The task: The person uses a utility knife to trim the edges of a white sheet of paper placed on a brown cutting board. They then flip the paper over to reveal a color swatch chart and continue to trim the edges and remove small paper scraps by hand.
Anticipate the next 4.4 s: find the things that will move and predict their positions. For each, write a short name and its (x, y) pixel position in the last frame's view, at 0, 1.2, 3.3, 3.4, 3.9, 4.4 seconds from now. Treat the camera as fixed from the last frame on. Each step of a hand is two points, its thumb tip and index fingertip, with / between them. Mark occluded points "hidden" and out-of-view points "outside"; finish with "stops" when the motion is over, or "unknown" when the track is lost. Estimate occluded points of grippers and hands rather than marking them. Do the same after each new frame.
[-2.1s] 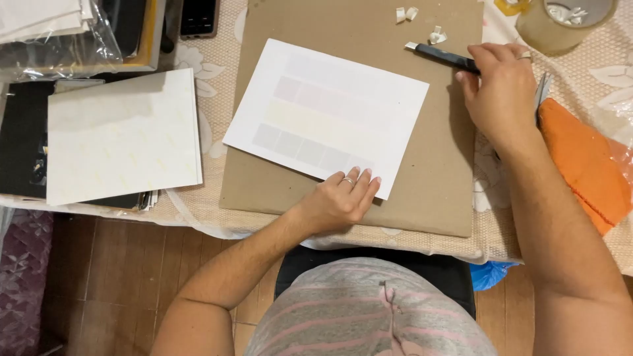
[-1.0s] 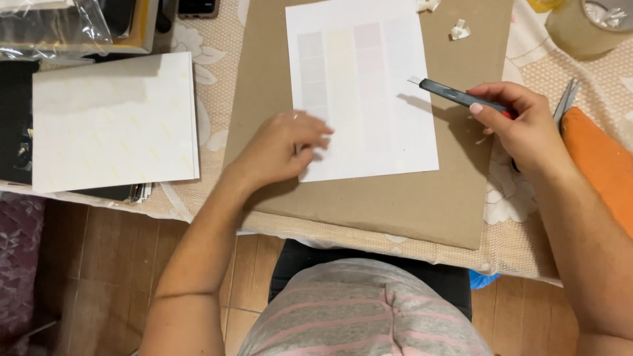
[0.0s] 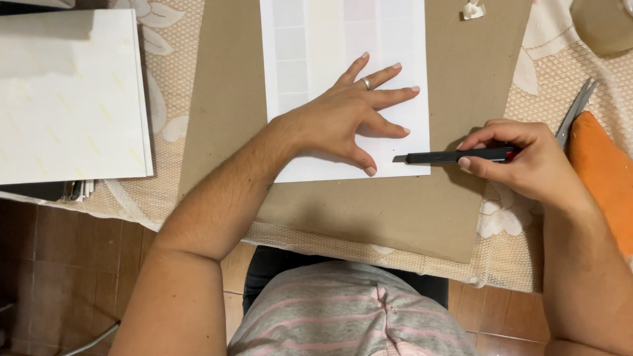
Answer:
white paper sheet with color swatch chart: (345, 74) (345, 74) hidden (343, 113) (335, 78) (338, 75)
black and red utility knife: (459, 156) (466, 143) (453, 149) (458, 147) (449, 153) (435, 159)
left hand: (375, 178)/(403, 140) (376, 179)/(411, 127) unknown
right hand: (461, 165)/(460, 151) (471, 150)/(470, 137) (457, 159)/(460, 142) (460, 159)/(465, 142) (448, 166)/(451, 151) (433, 168)/(436, 154)

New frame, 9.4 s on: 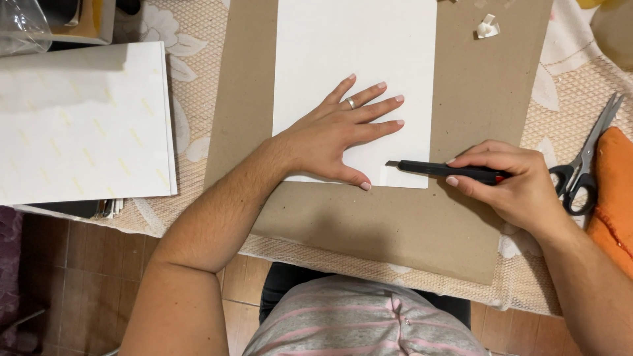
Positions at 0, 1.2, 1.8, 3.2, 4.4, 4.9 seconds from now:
black and red utility knife: (450, 171) (448, 170) (448, 171) (472, 127) stops
right hand: (450, 182)/(450, 165) (449, 182)/(448, 164) (450, 182)/(448, 166) (391, 161)/(401, 160) (391, 173)/(389, 152) (384, 169)/(385, 171)

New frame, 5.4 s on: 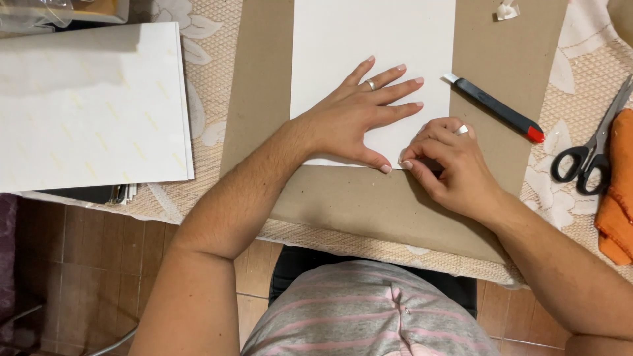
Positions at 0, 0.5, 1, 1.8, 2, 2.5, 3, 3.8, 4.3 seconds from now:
small white tape strip: (402, 161) (401, 159) (402, 162) (403, 167) (403, 170) (401, 169) (403, 173) (401, 177) (408, 170)
right hand: (405, 160)/(406, 164) (400, 176)/(418, 154) (408, 166)/(425, 154) (408, 173)/(424, 161) (408, 178)/(420, 165) (403, 178)/(405, 169) (404, 179)/(405, 177) (402, 186)/(402, 181) (387, 213)/(403, 199)

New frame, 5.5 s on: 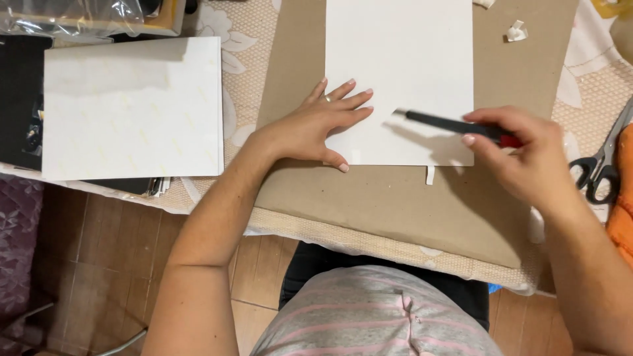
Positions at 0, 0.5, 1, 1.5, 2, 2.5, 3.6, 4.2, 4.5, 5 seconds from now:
black and red utility knife: (459, 127) (416, 147) stops
right hand: (471, 136)/(472, 121) (424, 154)/(421, 141) stops

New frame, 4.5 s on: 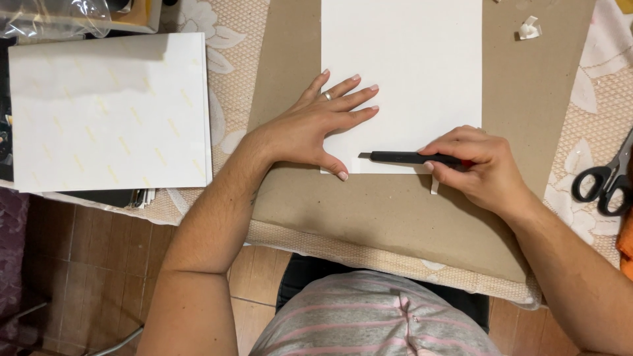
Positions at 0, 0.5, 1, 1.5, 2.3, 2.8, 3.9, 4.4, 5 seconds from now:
black and red utility knife: (418, 158) (421, 156) (418, 161) (487, 88) (532, 87) stops
left hand: (348, 181)/(378, 109) (349, 181)/(379, 109) (349, 181)/(377, 109) (347, 174)/(366, 148) (351, 155)/(351, 162) (339, 160)/(345, 160) (354, 176)/(348, 164) (348, 183)/(344, 176) (346, 187)/(343, 178)
right hand: (427, 165)/(422, 153) (430, 163)/(425, 149) (427, 168)/(424, 156) (492, 113)/(504, 84) (329, 114)/(333, 64) (327, 120)/(332, 63) (324, 138)/(332, 63) stops

